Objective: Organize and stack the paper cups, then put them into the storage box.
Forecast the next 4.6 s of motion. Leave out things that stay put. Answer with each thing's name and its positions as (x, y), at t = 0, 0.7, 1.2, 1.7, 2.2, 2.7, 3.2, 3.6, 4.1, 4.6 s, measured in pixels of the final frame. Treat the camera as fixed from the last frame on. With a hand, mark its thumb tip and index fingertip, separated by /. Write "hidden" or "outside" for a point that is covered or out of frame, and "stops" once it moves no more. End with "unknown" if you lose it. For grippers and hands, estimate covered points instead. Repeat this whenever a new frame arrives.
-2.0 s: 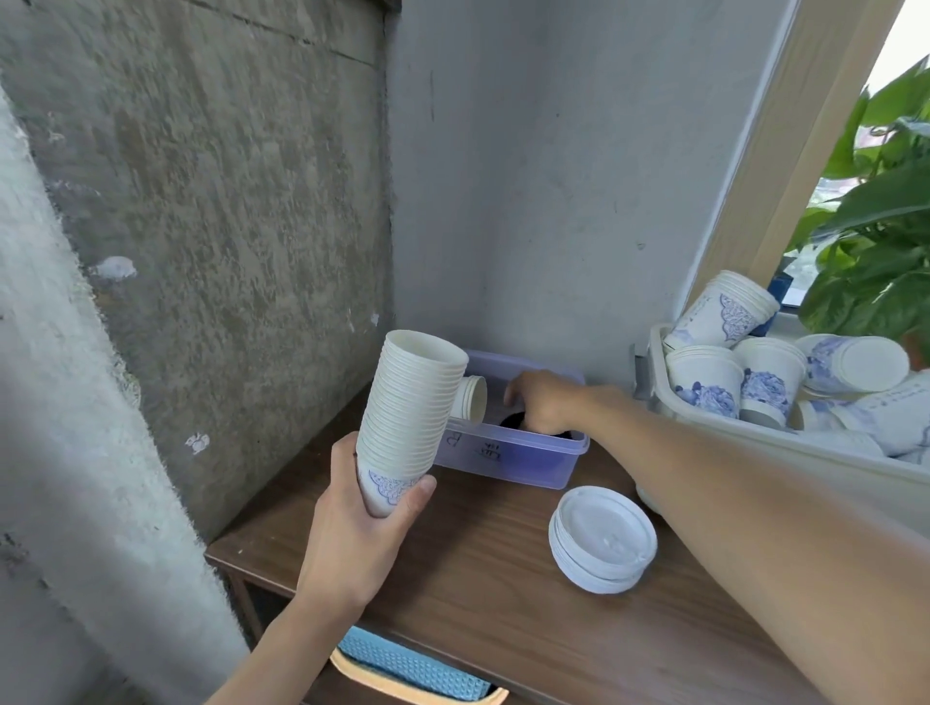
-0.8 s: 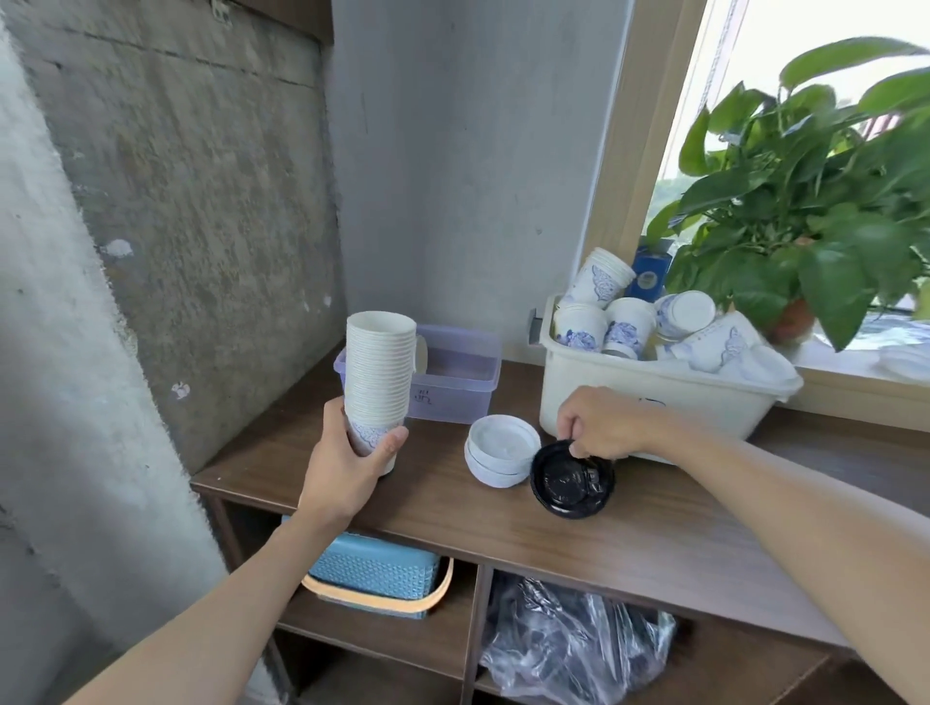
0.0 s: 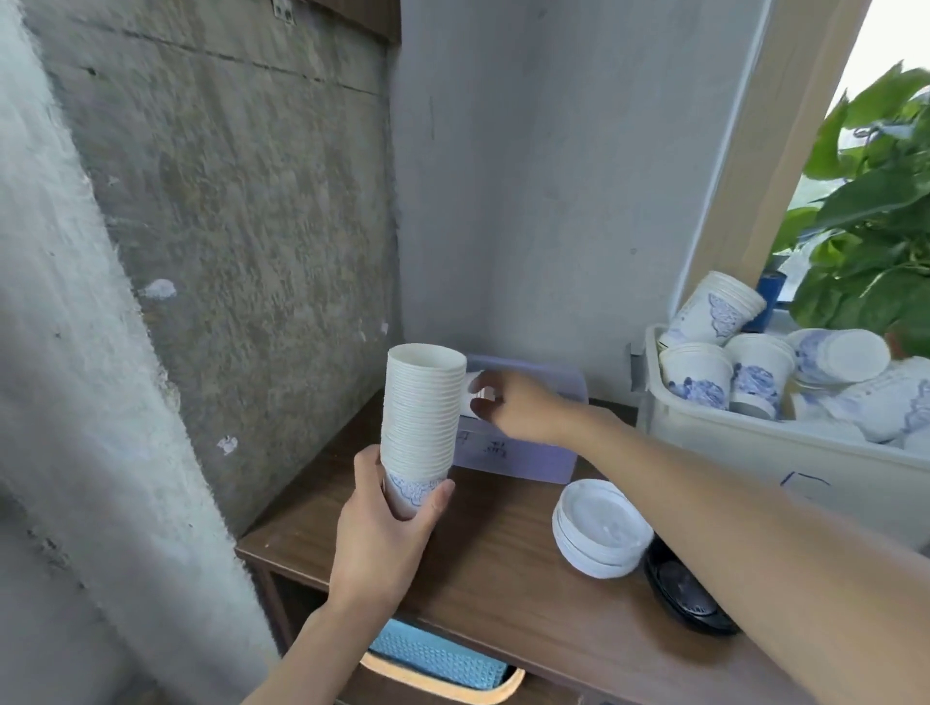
tall stack of paper cups: (420, 429) (419, 428) (426, 429) (418, 421) (445, 320) (451, 345) (447, 340) (456, 345) stops
blue-flowered paper cup: (474, 394) (479, 324) (440, 329) hidden hidden hidden hidden hidden hidden hidden
stack of blue-flowered paper cups: (697, 376) (697, 376) (697, 376) (697, 376) (697, 376) (697, 376) (697, 376) (697, 376) (718, 367) (830, 355)
left hand: (448, 487)/(399, 456) (448, 486)/(398, 458) (449, 487)/(398, 454) (447, 483)/(397, 456) (453, 390)/(423, 355) (463, 367)/(435, 344) (446, 354)/(423, 338) (662, 346)/(649, 332) (729, 385)/(680, 343) (849, 396)/(802, 364)
right hand: (470, 402)/(469, 391) (510, 309)/(486, 301) (456, 314)/(438, 302) (417, 359)/(434, 313) (417, 339)/(491, 227) (444, 345)/(467, 280) (457, 330)/(495, 266) (696, 293)/(695, 276) (743, 350)/(724, 333) (892, 334)/(881, 317)

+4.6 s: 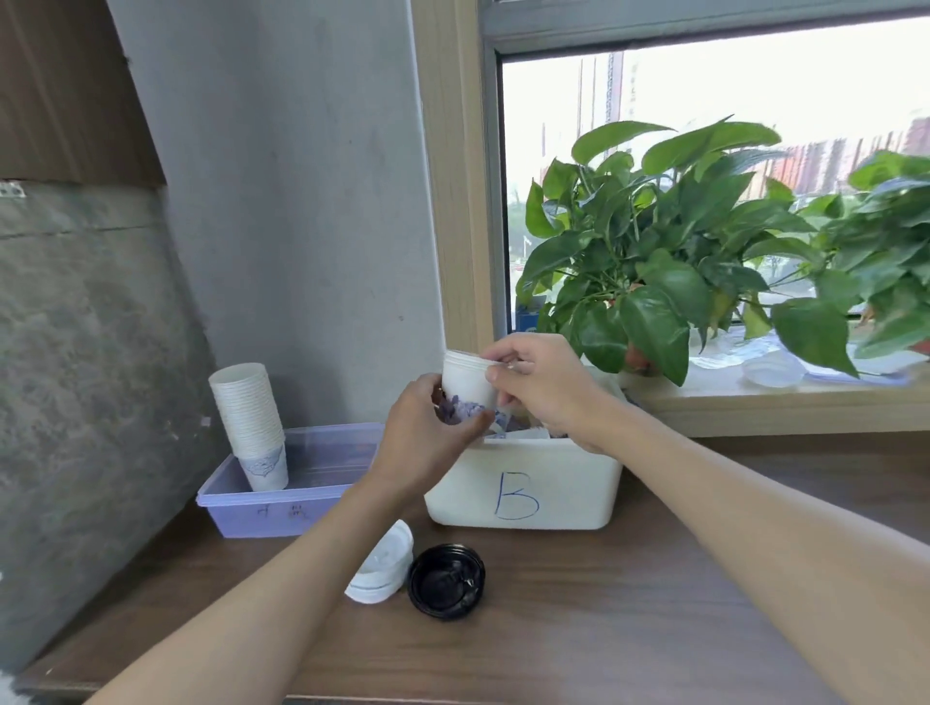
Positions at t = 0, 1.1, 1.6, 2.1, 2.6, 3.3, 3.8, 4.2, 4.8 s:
stack of blue-flowered paper cups: (469, 387) (520, 555) (533, 564) (530, 577) (530, 565) (509, 543) (510, 545) stops
short stack of blue-patterned paper cups: hidden (592, 397) (569, 428) (531, 483) (532, 513) hidden hidden hidden hidden
blue-flowered paper cup with lettering: hidden hidden hidden (569, 429) (569, 429) (562, 413) (559, 395) (532, 471) (517, 503)
left hand: (490, 412)/(463, 395) (547, 580)/(513, 546) (562, 596)/(525, 551) (560, 595)/(520, 533) (558, 595)/(519, 534) (535, 578)/(504, 538) (537, 578)/(500, 534) (540, 583)/(501, 536) (543, 583)/(499, 531)
right hand: (490, 367)/(478, 357) (608, 397)/(616, 384) (574, 495)/(617, 474) (542, 537)/(567, 531) (535, 520)/(528, 505) (567, 405)/(563, 381) (581, 376)/(571, 368) (556, 441)/(546, 435) (530, 482)/(525, 482)

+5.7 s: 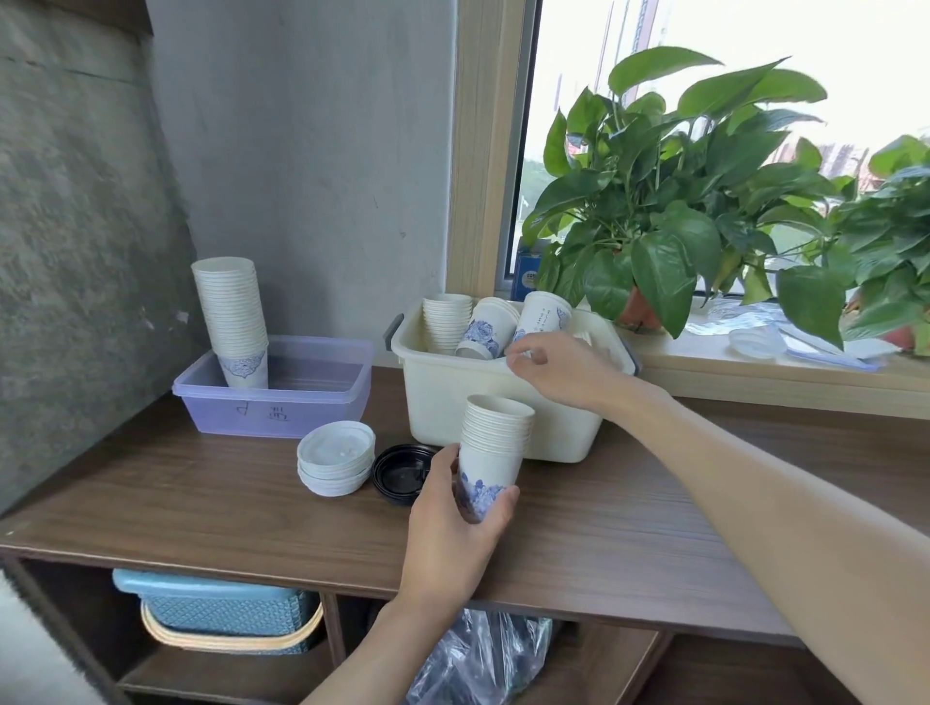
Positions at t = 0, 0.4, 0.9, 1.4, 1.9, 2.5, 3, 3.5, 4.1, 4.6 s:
stack of blue-flowered paper cups: (491, 455) (491, 455) (492, 456) (495, 457) (410, 464) (389, 443) (393, 444) (394, 440) (385, 436) (384, 435)
short stack of blue-flowered paper cups: (541, 318) (497, 334) (523, 345) (505, 407) hidden hidden hidden hidden hidden hidden
short stack of blue-flowered paper cups: (487, 329) (487, 329) (487, 329) (487, 329) (487, 329) (481, 338) (455, 297) (400, 374) hidden hidden
left hand: (514, 492)/(482, 450) (512, 493)/(483, 453) (516, 494)/(483, 449) (519, 497)/(480, 447) (436, 503)/(403, 468) (410, 481)/(371, 441) (415, 479)/(374, 440) (412, 481)/(372, 437) (407, 469)/(373, 437) (404, 474)/(375, 439)
right hand: (511, 355)/(505, 367) (498, 342)/(486, 321) (550, 334)/(544, 295) (518, 405)/(499, 400) (474, 334)/(467, 323) (482, 334)/(489, 303) (478, 287)/(477, 279) (419, 350)/(417, 356) (413, 337)/(408, 341) (443, 321)/(441, 301)

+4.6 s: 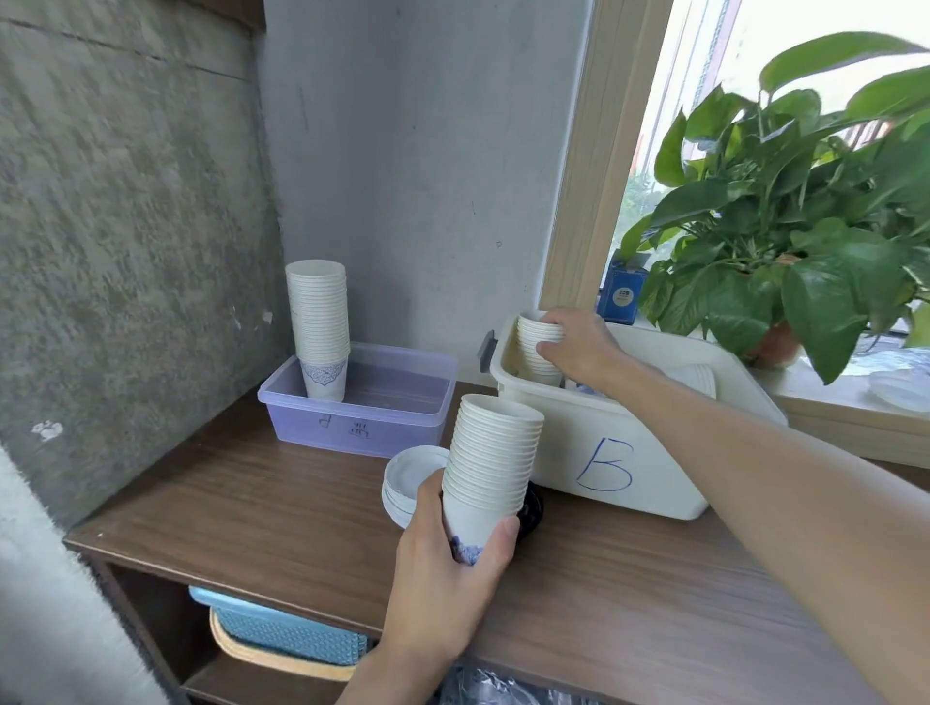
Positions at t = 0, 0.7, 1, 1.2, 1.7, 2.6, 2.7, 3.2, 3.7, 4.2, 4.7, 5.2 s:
stack of blue-flowered paper cups: (488, 477) (489, 475) (489, 474) (489, 477) (491, 464) (486, 464) (488, 462) (491, 462) (491, 463) (491, 464) (492, 438) (349, 263)
few nested paper cups with lettering: (539, 333) (572, 297) (530, 318) (522, 346) (506, 390) hidden hidden hidden hidden hidden hidden hidden
stack of blue-patterned paper cups: (539, 366) (539, 366) (539, 366) (539, 366) (539, 366) (565, 322) (574, 310) (580, 330) (551, 351) (569, 294) (508, 358) hidden
left hand: (512, 527)/(476, 479) (514, 521)/(476, 478) (514, 519)/(476, 479) (515, 521)/(476, 480) (516, 522)/(473, 477) (510, 521)/(475, 483) (511, 520)/(473, 481) (514, 516)/(474, 480) (512, 519)/(473, 480) (513, 520)/(475, 480) (510, 523)/(473, 482) (373, 359)/(336, 313)
right hand: (541, 343)/(538, 319) (592, 293)/(591, 296) (570, 293)/(567, 292) (558, 319)/(550, 330) (544, 331)/(532, 354) (587, 318)/(593, 322) (606, 299)/(608, 304) (612, 323)/(611, 330) (547, 372)/(570, 364) (582, 296)/(604, 294) (506, 388)/(499, 339) (324, 267)/(348, 173)

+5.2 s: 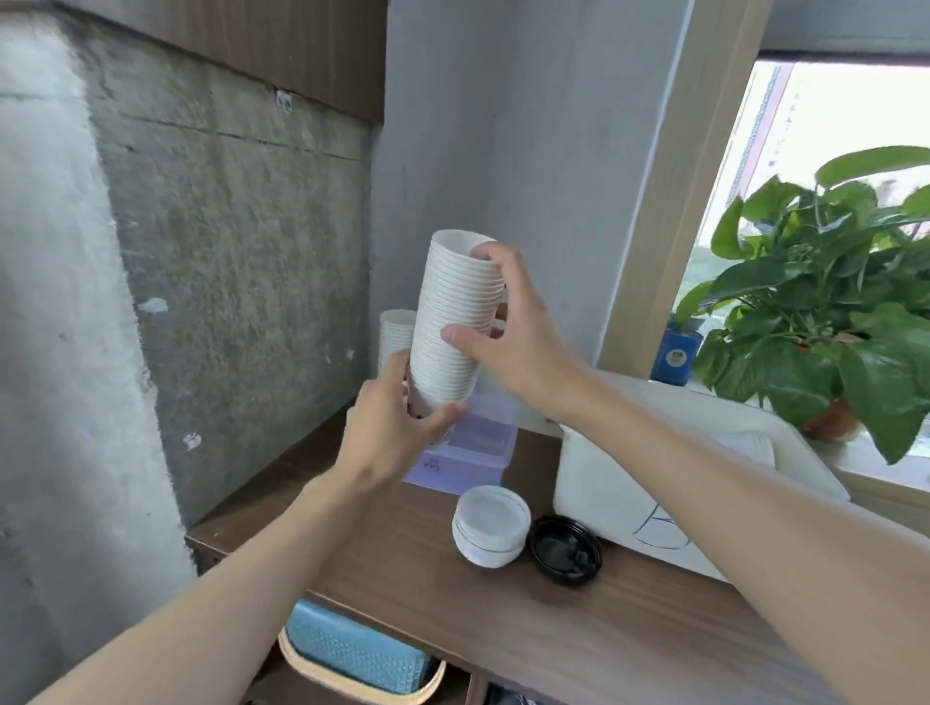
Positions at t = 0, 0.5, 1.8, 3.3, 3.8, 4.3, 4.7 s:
stack of blue-flowered paper cups: (452, 323) (402, 331) (390, 377) stops
short stack of paper cups with lettering: (729, 452) (729, 452) hidden (724, 453) (716, 450) (756, 404) (723, 368)
left hand: (464, 404)/(435, 363) (416, 383)/(388, 351) (586, 410)/(575, 394) (678, 435)/(665, 384) (677, 440)/(662, 396) (677, 442)/(664, 401) (675, 431)/(660, 390)
right hand: (443, 329)/(470, 258) (390, 315)/(412, 261) (632, 401)/(635, 375) (757, 438)/(765, 427) (725, 445)/(719, 421) (775, 406)/(774, 382) (742, 381)/(736, 357)

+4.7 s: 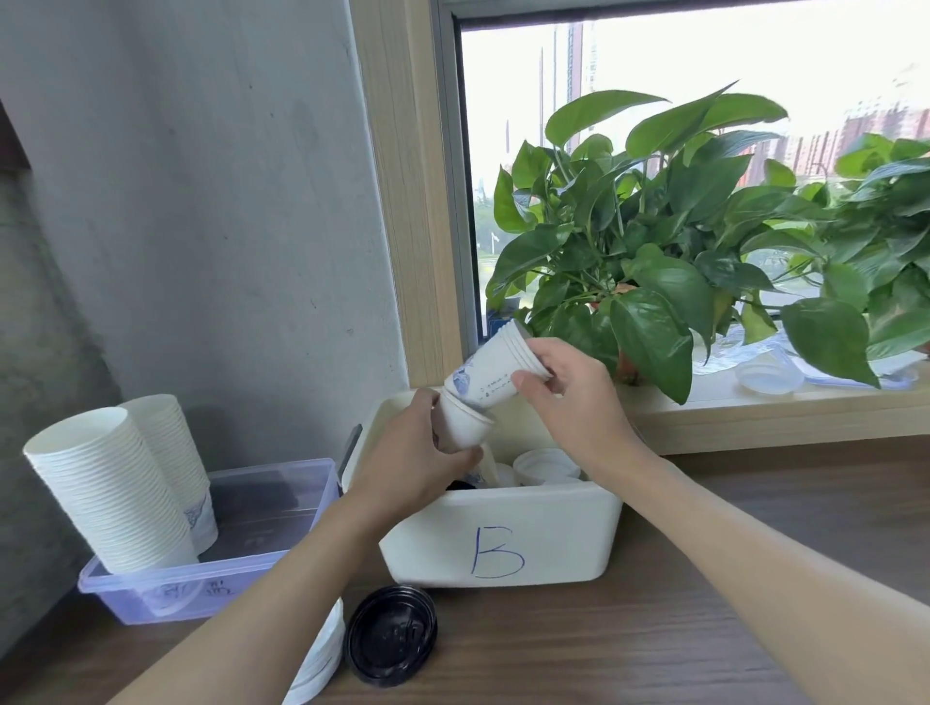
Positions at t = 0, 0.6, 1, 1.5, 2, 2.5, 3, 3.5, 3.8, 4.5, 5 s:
small stack of white paper cups: (461, 423) (413, 379) (380, 380) (389, 385) (389, 383) (329, 411) (207, 438) (190, 479) (218, 482) (207, 501) (207, 501)
few nested blue-flowered paper cups: hidden (450, 469) (450, 469) (447, 458) (468, 386) (345, 317) (184, 390) hidden hidden hidden hidden
left hand: (479, 447)/(455, 404) (427, 410)/(405, 332) (410, 402)/(360, 334) (414, 409)/(374, 344) (412, 407)/(371, 332) (365, 445)/(297, 348) (269, 484)/(153, 369) (191, 568)/(140, 497) (181, 635)/(147, 569) (189, 635)/(134, 578) (189, 626)/(132, 565)
right hand: (519, 374)/(504, 351) (471, 392)/(462, 366) (432, 457)/(419, 424) (455, 468)/(424, 420) (453, 388)/(467, 345) (335, 308)/(377, 257) (171, 439)/(223, 349) (175, 499)/(213, 427) (204, 498)/(236, 440) (197, 530)/(248, 453) (224, 560)/(301, 503)

